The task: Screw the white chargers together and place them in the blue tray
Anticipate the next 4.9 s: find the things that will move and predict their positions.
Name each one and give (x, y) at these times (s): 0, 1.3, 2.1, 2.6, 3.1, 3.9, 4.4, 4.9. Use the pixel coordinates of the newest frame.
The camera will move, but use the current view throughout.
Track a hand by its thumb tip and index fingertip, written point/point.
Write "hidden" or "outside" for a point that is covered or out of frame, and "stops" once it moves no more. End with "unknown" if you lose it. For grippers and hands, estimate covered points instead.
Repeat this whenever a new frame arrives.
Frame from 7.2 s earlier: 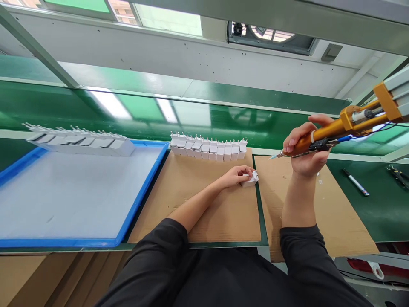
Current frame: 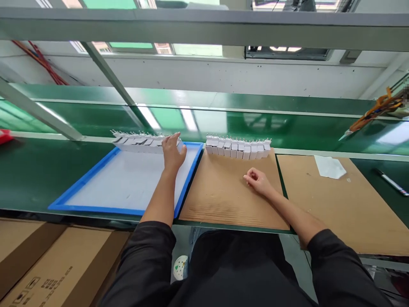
left hand: (185, 145)/(181, 133) (252, 163)/(253, 168) (258, 164)/(256, 171) (257, 164)/(255, 171) (253, 165)/(254, 166) (254, 166)/(256, 169) (254, 165)/(255, 168) (258, 170)/(257, 170)
right hand: (245, 175)/(250, 178) (253, 172)/(252, 166) (257, 169)/(259, 171) (257, 167)/(258, 171) (253, 177)/(254, 172) (254, 174)/(255, 171) (257, 171)/(258, 165) (258, 174)/(258, 165)

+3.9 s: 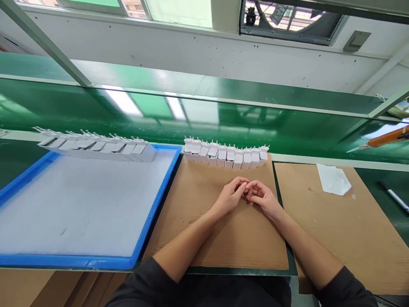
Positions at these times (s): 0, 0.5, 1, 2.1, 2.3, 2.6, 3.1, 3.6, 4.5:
left hand: (247, 183)/(250, 185) (246, 182)/(248, 183) (252, 189)/(250, 187) (250, 189)/(248, 181) (250, 191)/(249, 181) (250, 192)/(250, 181) (250, 193)/(250, 181) (250, 193)/(250, 180) (249, 189)/(248, 178)
right hand: (247, 196)/(248, 190) (251, 192)/(252, 182) stops

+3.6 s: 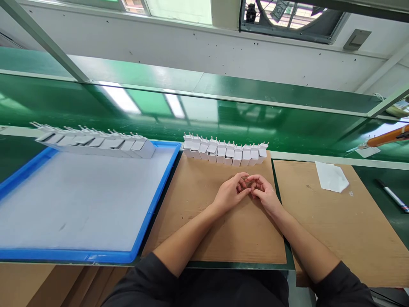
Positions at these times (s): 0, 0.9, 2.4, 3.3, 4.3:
white plug charger: (368, 149) (368, 149) (368, 149) (281, 160) (231, 204)
left hand: (249, 190)/(249, 177) (248, 186)/(247, 175) (242, 185)/(245, 175) (244, 186)/(249, 176) (249, 192)/(247, 168)
right hand: (252, 192)/(248, 182) (253, 192)/(249, 180) (292, 163)/(298, 151) (287, 164)/(292, 156) (252, 182)/(250, 170)

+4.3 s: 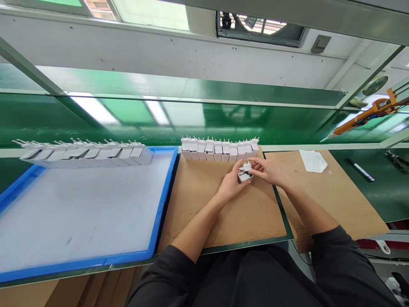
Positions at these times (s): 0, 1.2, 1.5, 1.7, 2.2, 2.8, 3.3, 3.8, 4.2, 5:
white plug charger: (245, 173) (258, 168) (300, 169) (334, 170) (344, 173) (351, 175) (351, 175) (338, 173) (363, 174) (389, 177)
orange pneumatic dispensing tool: (377, 109) (380, 116) outside outside (404, 134) (402, 134) (403, 133) (403, 134) (404, 133) (406, 134)
left hand: (248, 182)/(243, 161) (245, 177)/(244, 164) (260, 176)/(255, 162) (269, 172)/(266, 158) (272, 174)/(269, 159) (274, 176)/(272, 161) (274, 175)/(271, 160) (272, 175)/(268, 163) (286, 173)/(278, 159) (291, 174)/(281, 159)
right hand: (250, 172)/(246, 162) (338, 140)/(344, 123) (348, 173)/(357, 137) (350, 179)/(358, 140) (351, 179)/(341, 135) (351, 178)/(336, 136) (349, 179)/(339, 133) (348, 176)/(331, 138) stops

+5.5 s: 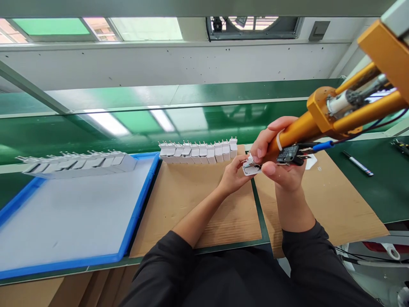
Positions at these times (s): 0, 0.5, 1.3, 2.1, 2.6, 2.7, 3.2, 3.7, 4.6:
white plug charger: (251, 167) (251, 167) (253, 166) (253, 166) (247, 159) (242, 163) (228, 170) stops
orange pneumatic dispensing tool: (323, 113) (323, 112) (321, 110) (322, 110) (323, 109) (318, 109) (313, 99) (313, 93) (323, 92)
left hand: (258, 169)/(252, 155) (258, 173)/(252, 157) (258, 172)/(252, 157) (257, 172)/(251, 160) (250, 169)/(244, 158) (246, 173)/(242, 162) (229, 179)/(227, 169) (232, 176)/(229, 169) (236, 177)/(233, 170)
right hand: (256, 173)/(257, 128) (262, 169)/(269, 126) (261, 170)/(274, 127) (261, 167)/(273, 127) (260, 167)/(272, 125) (261, 161)/(273, 123) (264, 142)/(276, 111) (271, 125)/(284, 104) (295, 115)/(302, 99)

